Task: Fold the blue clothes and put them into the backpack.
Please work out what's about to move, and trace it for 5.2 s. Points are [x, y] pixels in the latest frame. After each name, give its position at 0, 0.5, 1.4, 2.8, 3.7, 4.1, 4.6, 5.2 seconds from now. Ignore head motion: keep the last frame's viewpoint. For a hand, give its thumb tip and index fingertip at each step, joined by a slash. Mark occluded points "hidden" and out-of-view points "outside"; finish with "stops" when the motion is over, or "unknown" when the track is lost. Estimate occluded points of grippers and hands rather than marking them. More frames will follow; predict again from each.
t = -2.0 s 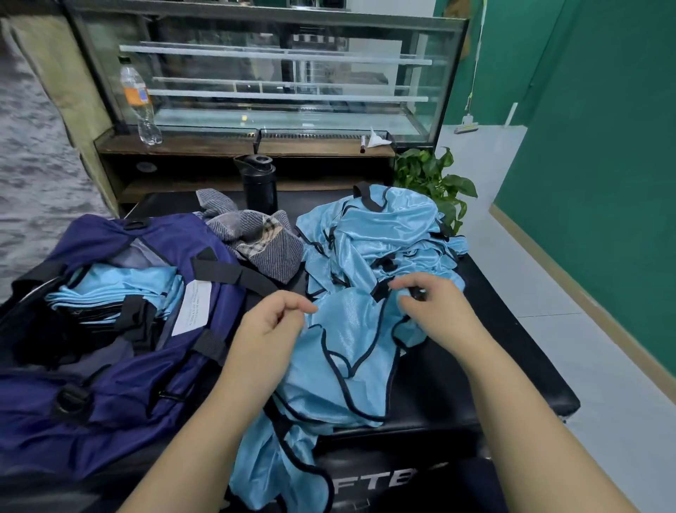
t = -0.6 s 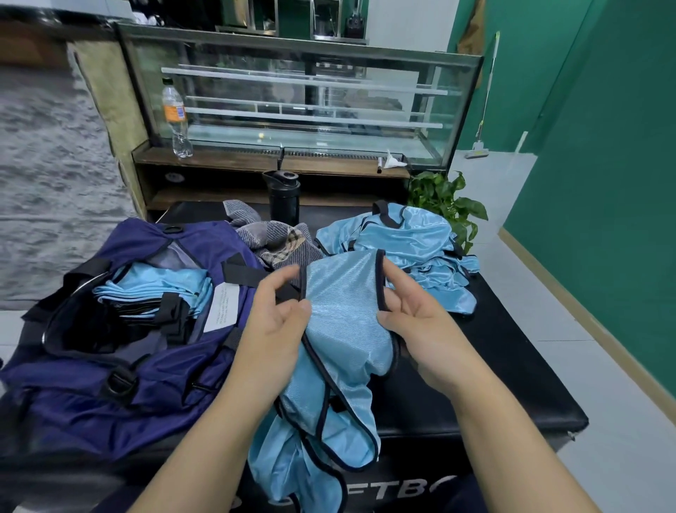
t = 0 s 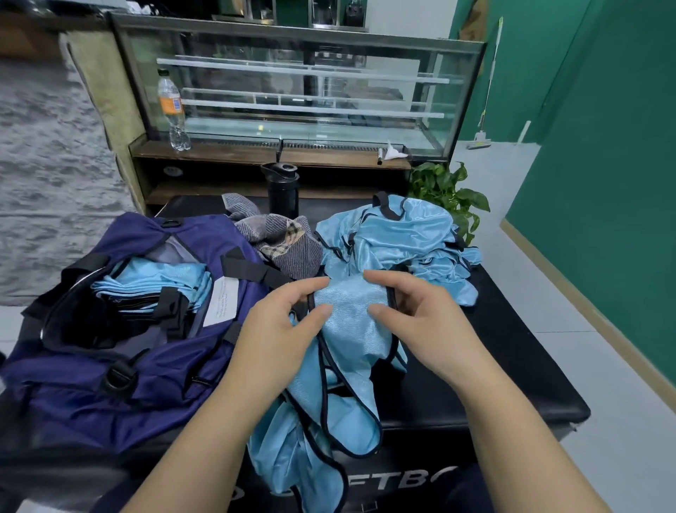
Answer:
light blue vest with black trim: [333, 381] [331, 383] [335, 396] [355, 375] [439, 182] [469, 34] [480, 90] [413, 261]
left hand: [331, 303]/[334, 276] [321, 300]/[330, 297] [351, 302]/[365, 291] [361, 278]/[364, 291] unknown
right hand: [368, 303]/[360, 270] [377, 287]/[386, 299] [359, 294]/[362, 298] [425, 262]/[401, 281] unknown

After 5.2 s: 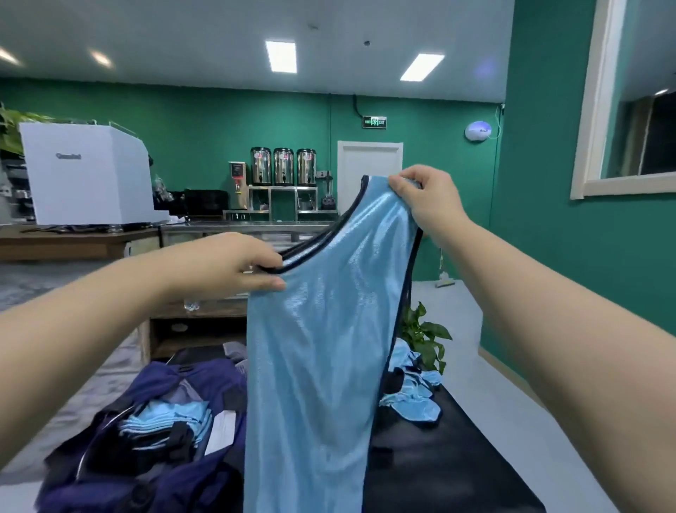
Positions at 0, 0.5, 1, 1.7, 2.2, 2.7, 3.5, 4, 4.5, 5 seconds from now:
light blue vest with black trim: [325, 354] [337, 352] [338, 396] [338, 417] [340, 441] [342, 463] [345, 469] [354, 466] [359, 471] [365, 499]
left hand: [297, 282]/[271, 290] [300, 272]/[303, 263] [279, 367]/[285, 368] [296, 390]/[310, 385] [297, 424]/[310, 410] [300, 422]/[308, 408] [313, 403]/[314, 394] [313, 386]/[314, 391] [312, 411]/[316, 400] [349, 495]/[355, 465]
right hand: [388, 175]/[389, 185] [397, 163]/[398, 178] [357, 269]/[363, 279] [360, 325]/[359, 331] [345, 366]/[346, 369] [356, 410]/[366, 402] [366, 416]/[373, 418] [379, 398]/[385, 401] [387, 408]/[382, 401] [395, 463]/[403, 441]

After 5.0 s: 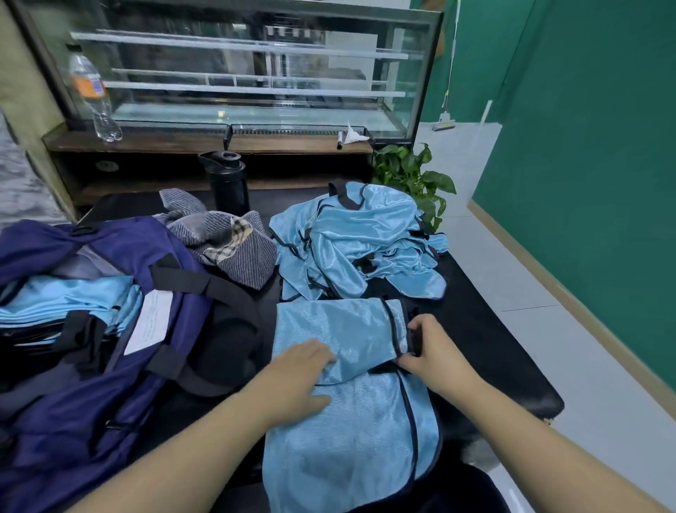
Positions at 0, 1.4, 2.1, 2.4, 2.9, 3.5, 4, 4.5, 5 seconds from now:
light blue vest with black trim: [351, 397] [354, 416] [355, 406] [354, 402] [348, 406] [346, 405] [347, 406] [341, 401] [340, 402]
left hand: [331, 393]/[339, 356] [368, 370]/[365, 370] [369, 359]/[363, 325] [363, 355]/[358, 319] [297, 325]/[284, 323] [290, 320]/[289, 325] [283, 326]/[284, 335] [267, 318]/[266, 335] [281, 319]/[298, 305]
right hand: [392, 356]/[405, 331] [399, 376]/[394, 367] [389, 317]/[383, 289] [407, 301]/[395, 302] [400, 314]/[409, 314] [393, 312]/[390, 315] [393, 315]/[392, 319] [410, 305]/[403, 313] [378, 293]/[373, 277]

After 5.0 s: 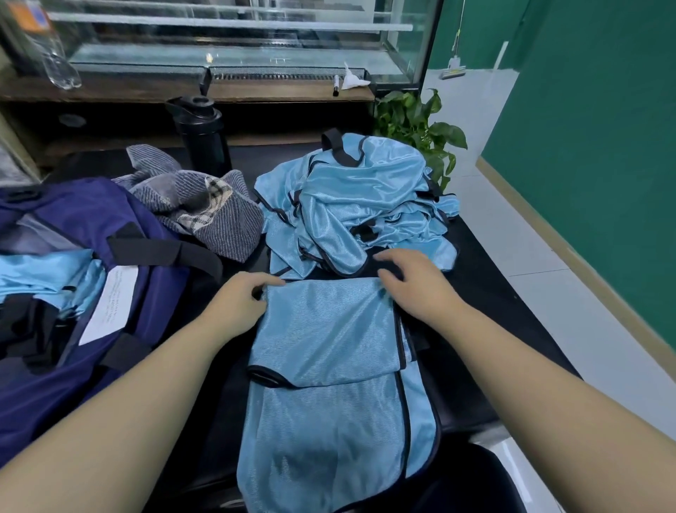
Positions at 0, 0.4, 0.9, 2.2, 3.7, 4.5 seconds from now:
light blue vest with black trim: [336, 389] [331, 387] [333, 383] [340, 361] [324, 363] [324, 363]
left hand: [269, 297]/[287, 280] [252, 278]/[267, 270] [282, 293]/[274, 291] [267, 369]/[297, 377] [277, 256]/[270, 269] [255, 290]/[269, 294]
right hand: [379, 266]/[374, 248] [360, 300]/[362, 269] [372, 300]/[379, 288] [399, 422]/[386, 381] [338, 377]/[333, 322] [342, 366]/[343, 320]

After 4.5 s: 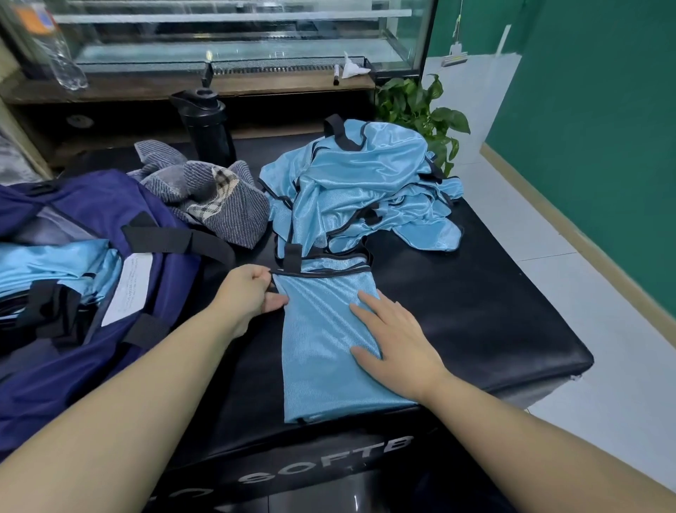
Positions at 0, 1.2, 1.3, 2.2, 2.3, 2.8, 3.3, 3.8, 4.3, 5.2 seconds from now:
light blue vest with black trim: [333, 341] [333, 336] [332, 329] [301, 384] [301, 385] [284, 389] [194, 363] [90, 294] [13, 243] [35, 252]
left hand: [264, 273]/[278, 278] [295, 377]/[317, 372] [296, 367]/[315, 367] [264, 374]/[244, 381] [271, 380]/[247, 382] [254, 357]/[238, 345] [196, 316]/[165, 273] [43, 319]/[29, 298] outside outside
right hand: [351, 342]/[350, 298] [361, 428]/[358, 364] [360, 416]/[358, 361] [353, 344]/[365, 373] [354, 346]/[362, 371] [276, 370]/[260, 285] [192, 316]/[196, 307] [140, 251]/[138, 259] [74, 240]/[73, 246] [20, 296]/outside

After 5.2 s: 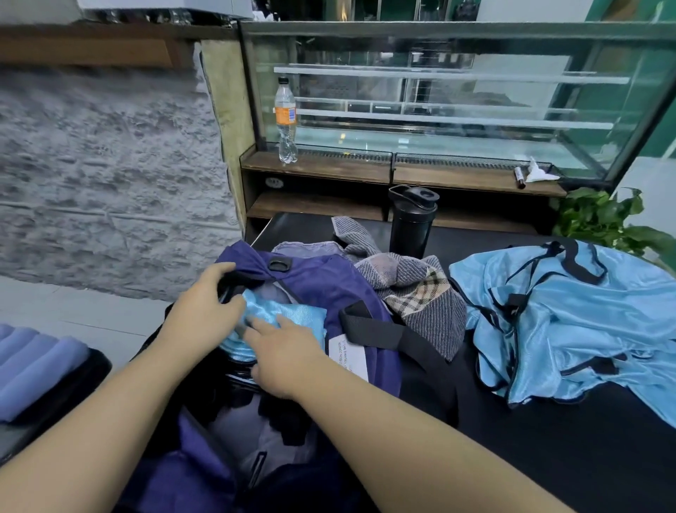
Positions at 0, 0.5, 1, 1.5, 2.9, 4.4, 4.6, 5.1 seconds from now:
light blue vest with black trim: [277, 320] [277, 318] [266, 330] stops
light blue vest with black trim: [565, 312] [565, 312] [565, 312] [565, 312] [671, 402] outside outside outside
left hand: [237, 299]/[234, 263] [264, 317]/[261, 299] [407, 381]/[409, 353] [452, 461]/[430, 429] outside/[648, 475] outside outside outside
right hand: [257, 359]/[238, 319] [270, 349]/[266, 321] [456, 388]/[451, 344] [560, 370]/[575, 345] [663, 484]/[640, 479] outside outside outside

